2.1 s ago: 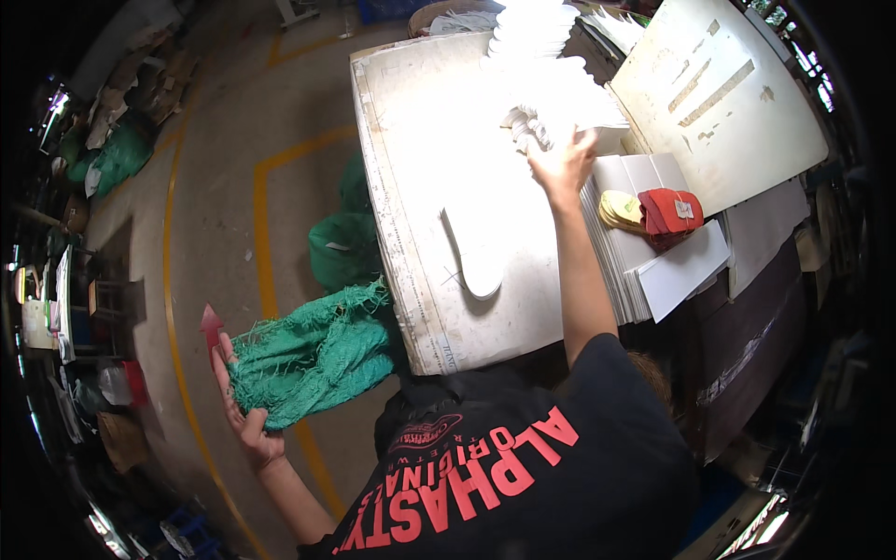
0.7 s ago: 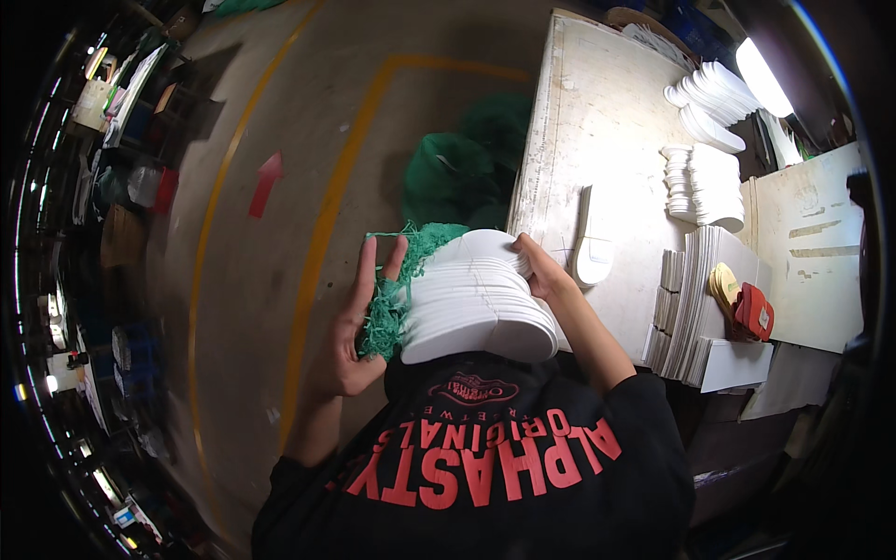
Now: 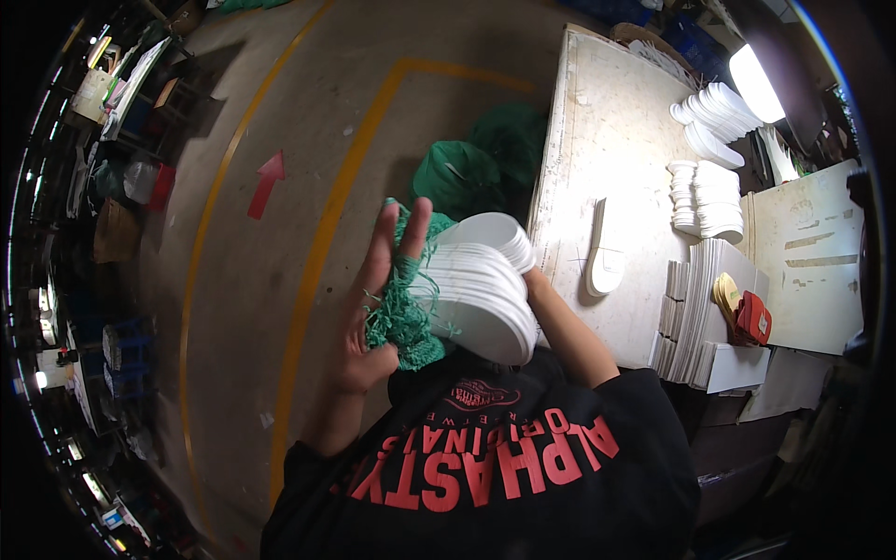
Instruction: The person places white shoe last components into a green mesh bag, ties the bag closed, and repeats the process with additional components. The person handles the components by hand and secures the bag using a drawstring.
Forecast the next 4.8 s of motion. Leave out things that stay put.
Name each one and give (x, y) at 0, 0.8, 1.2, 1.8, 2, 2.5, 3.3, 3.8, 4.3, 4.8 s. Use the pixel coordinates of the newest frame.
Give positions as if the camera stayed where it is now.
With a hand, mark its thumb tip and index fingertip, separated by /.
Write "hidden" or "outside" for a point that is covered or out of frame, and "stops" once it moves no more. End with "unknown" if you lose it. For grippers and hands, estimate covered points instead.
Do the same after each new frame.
green mesh bag: (406, 301) (410, 316) (403, 313) (454, 274) (456, 283) (412, 267) (419, 284) (368, 303) (375, 284) (386, 276)
large bundle of white insoles: (476, 287) hidden hidden hidden hidden hidden (487, 326) (473, 313) (462, 320) (435, 314)
left hand: (409, 358)/(391, 203) (437, 430)/(478, 292) (413, 400)/(435, 253) (411, 346)/(419, 207) (422, 336)/(423, 204) (394, 304)/(364, 178) (403, 409)/(460, 282) (295, 363)/(322, 346) (320, 338)/(313, 302) (360, 331)/(348, 271)

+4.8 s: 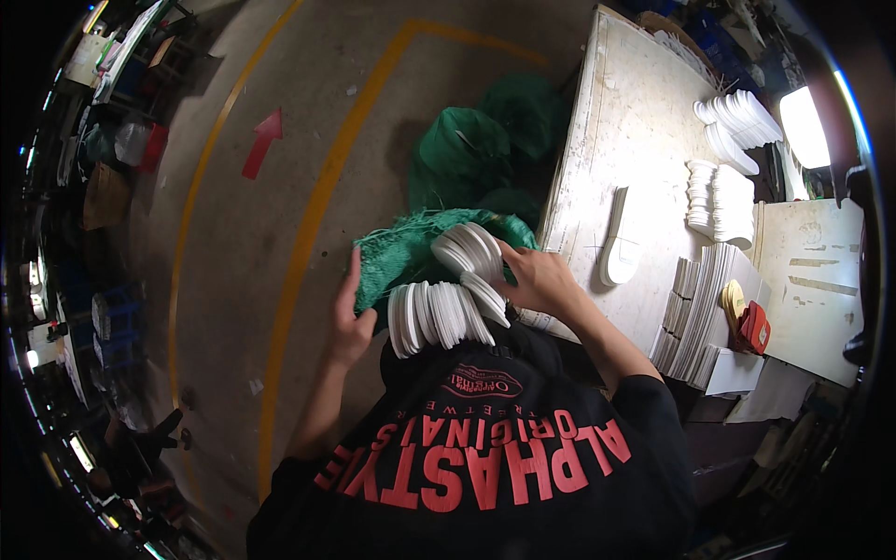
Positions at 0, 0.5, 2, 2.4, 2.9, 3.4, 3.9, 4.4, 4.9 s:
green mesh bag: (399, 252) (375, 251) (386, 254) (408, 248) (517, 216) (522, 218) (483, 235) stops
large bundle of white insoles: (448, 294) (432, 279) (421, 257) (435, 236) (512, 209) hidden hidden hidden hidden
stack of white insoles: (732, 206) (732, 206) (732, 206) (732, 206) (732, 206) (740, 208) (742, 202) (734, 175) (505, 272)
left hand: (369, 311)/(358, 245) (364, 293)/(341, 239) (316, 281)/(303, 229) (311, 269)/(284, 210) (395, 229)/(365, 103) (472, 242)/(481, 162) (444, 254)/(432, 179) (432, 265)/(417, 189) (405, 313)/(376, 203)
right hand: (499, 288)/(489, 234) (475, 300)/(484, 231) (476, 218)/(483, 231) (529, 199)/(529, 214) (663, 194)/(652, 194) (702, 196)/(739, 189) (721, 199)/(743, 199) (740, 216)/(754, 203) (586, 287)/(561, 251)

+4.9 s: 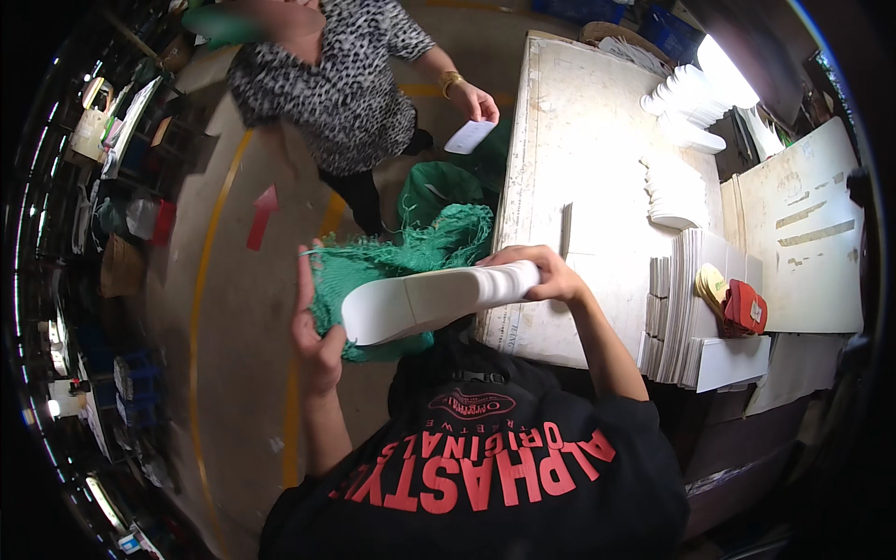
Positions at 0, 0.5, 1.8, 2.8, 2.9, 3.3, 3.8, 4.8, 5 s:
green mesh bag: (392, 266) (368, 296) (369, 228) (368, 211) (365, 211) (363, 216) (358, 220) (344, 237) (343, 236)
stack of white insoles: (441, 297) (415, 292) (413, 283) (415, 289) (414, 291) (413, 287) (405, 288) (400, 284) (398, 280)
left hand: (340, 332)/(309, 248) (344, 364)/(317, 277) (342, 291)/(351, 197) (337, 277)/(358, 188) (335, 277)/(357, 187) (330, 281)/(351, 192) (323, 284)/(341, 194) (322, 294)/(327, 203) (321, 287)/(321, 191)
right hand: (524, 299)/(493, 270) (467, 305)/(436, 270) (439, 274)/(430, 251) (437, 262)/(443, 254) (437, 259)/(441, 252) (429, 271)/(435, 244) (426, 273)/(431, 244) (413, 285)/(429, 253) (407, 284)/(431, 245)

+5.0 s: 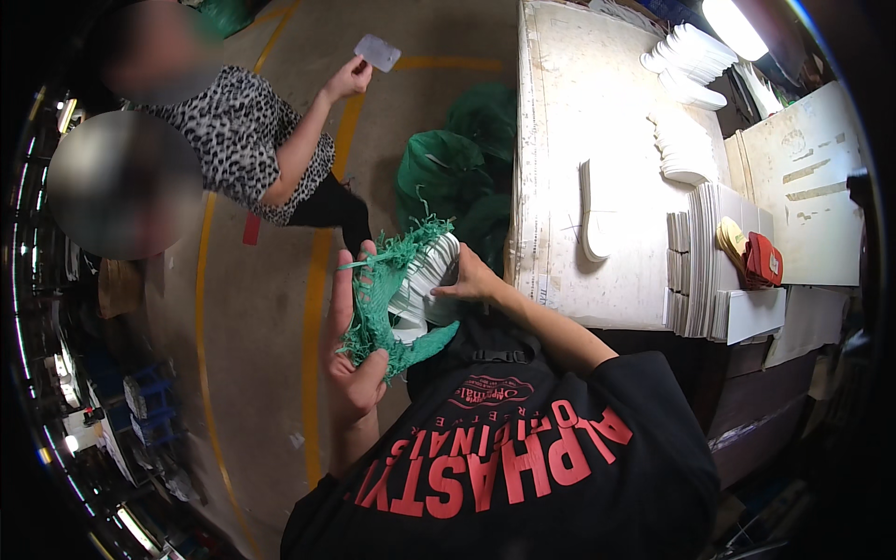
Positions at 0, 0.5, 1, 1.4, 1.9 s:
green mesh bag: (389, 298) (382, 275) (391, 270) (382, 263) (326, 268)
stack of white insoles: (424, 287) (429, 281) (428, 276) (433, 275) (463, 227)
left hand: (382, 360)/(346, 249) (381, 350)/(337, 219) (386, 340)/(336, 199) (373, 331)/(314, 182) (307, 333)/(233, 187)
right hand: (435, 289)/(450, 242) (437, 268)/(452, 237) (438, 273)/(441, 231) (445, 286)/(430, 246) (496, 230)/(508, 188)

